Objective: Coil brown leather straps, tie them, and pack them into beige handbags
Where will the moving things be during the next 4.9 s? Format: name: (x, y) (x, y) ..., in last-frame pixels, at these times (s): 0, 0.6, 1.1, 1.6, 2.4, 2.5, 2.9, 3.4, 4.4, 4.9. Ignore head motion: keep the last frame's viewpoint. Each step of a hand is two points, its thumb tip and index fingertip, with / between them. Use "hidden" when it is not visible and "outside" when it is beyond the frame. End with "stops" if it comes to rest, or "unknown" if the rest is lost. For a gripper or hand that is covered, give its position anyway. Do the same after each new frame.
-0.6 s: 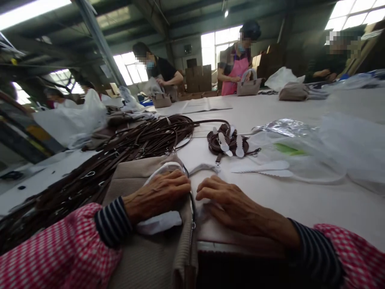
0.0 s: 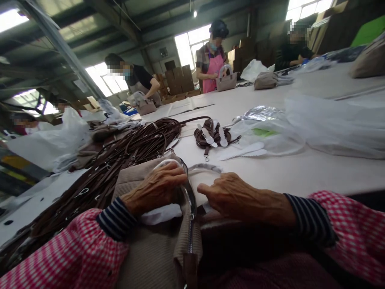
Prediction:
beige corduroy handbag: (156, 233) (178, 210) (177, 186) (166, 224) (172, 230) (174, 229) (175, 227) (172, 222) (172, 197) (169, 191)
left hand: (183, 184)/(181, 190) (199, 182)/(200, 189) unknown
right hand: (210, 197)/(205, 197) (226, 191)/(210, 182) (207, 199)/(205, 200) (217, 197)/(215, 200) (197, 173)/(195, 174) (197, 173)/(195, 174) (195, 169)/(194, 171) (199, 182)/(201, 186) (272, 128)/(268, 128) (276, 132)/(275, 134)

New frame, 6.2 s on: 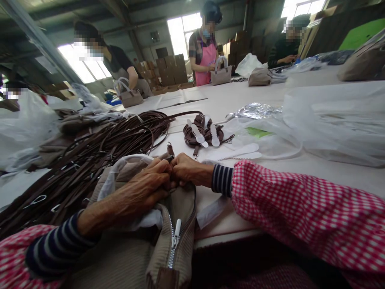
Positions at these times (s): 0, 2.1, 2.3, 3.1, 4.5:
beige corduroy handbag: (135, 233) (146, 248) (147, 244) (149, 249) (147, 206)
left hand: (172, 185)/(172, 191) (168, 177)/(185, 172) (165, 183)/(186, 173) (178, 180)/(183, 177) (164, 181)/(170, 180)
right hand: (170, 178)/(170, 179) (174, 180)/(174, 181) (182, 184)/(183, 187) (182, 195)/(181, 195) (179, 204)/(178, 199)

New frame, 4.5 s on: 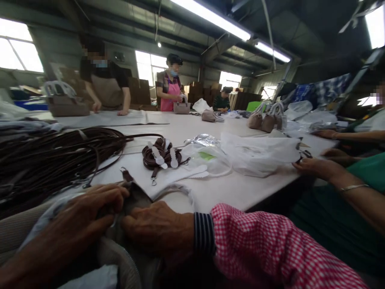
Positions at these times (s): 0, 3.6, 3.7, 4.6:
beige corduroy handbag: (78, 253) (93, 228) (90, 231) (76, 244)
left hand: (112, 211)/(120, 208) (119, 204)/(126, 201) (122, 203)/(127, 203) (125, 196)/(126, 206)
right hand: (128, 238)/(128, 231) (212, 173)/(213, 175) (212, 171)/(214, 175) (168, 156)/(167, 160)

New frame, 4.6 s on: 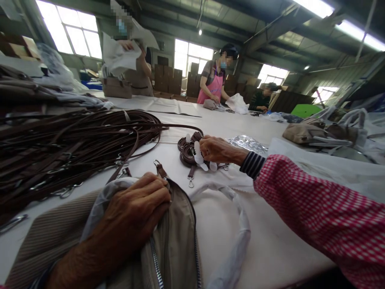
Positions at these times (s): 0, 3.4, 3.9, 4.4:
beige corduroy handbag: (117, 245) hidden outside outside
coiled brown leather strap: (199, 144) (246, 205) (249, 206) (227, 212)
right hand: (207, 155)/(206, 158) (283, 269)/(275, 274) (268, 224)/(264, 224) (168, 218)/(178, 233)

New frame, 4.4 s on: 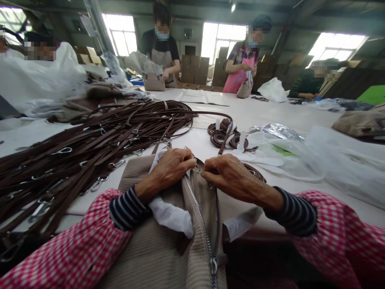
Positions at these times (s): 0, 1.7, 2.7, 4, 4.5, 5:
beige corduroy handbag: (168, 233) hidden (172, 225) (170, 223) (168, 227) (163, 222)
coiled brown leather strap: (253, 173) (249, 172) (207, 170) (209, 169) (247, 170) (246, 170)
right hand: (206, 174)/(213, 183) (211, 176)/(205, 172) (209, 148)/(211, 153) (213, 157)/(213, 160) (262, 182)/(242, 174) (252, 178)/(254, 180)

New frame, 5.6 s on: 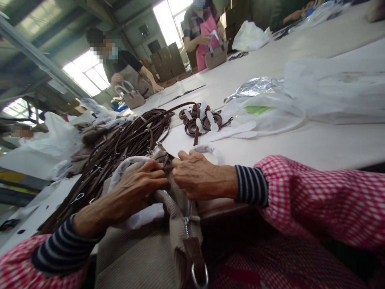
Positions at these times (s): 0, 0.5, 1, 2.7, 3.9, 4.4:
beige corduroy handbag: (147, 225) (144, 227) (141, 229) (129, 233) (144, 207) (145, 126)
coiled brown leather strap: (176, 170) (184, 182) (180, 183) hidden hidden hidden
left hand: (156, 189)/(162, 195) (157, 195)/(167, 200) (157, 197)/(163, 204) (149, 187)/(146, 197) (151, 180)/(155, 180) (105, 185)/(111, 179)
right hand: (180, 184)/(181, 181) (192, 194)/(194, 185) (188, 195)/(178, 180) (154, 223)/(155, 213) (168, 189)/(178, 188) (149, 108)/(160, 110)

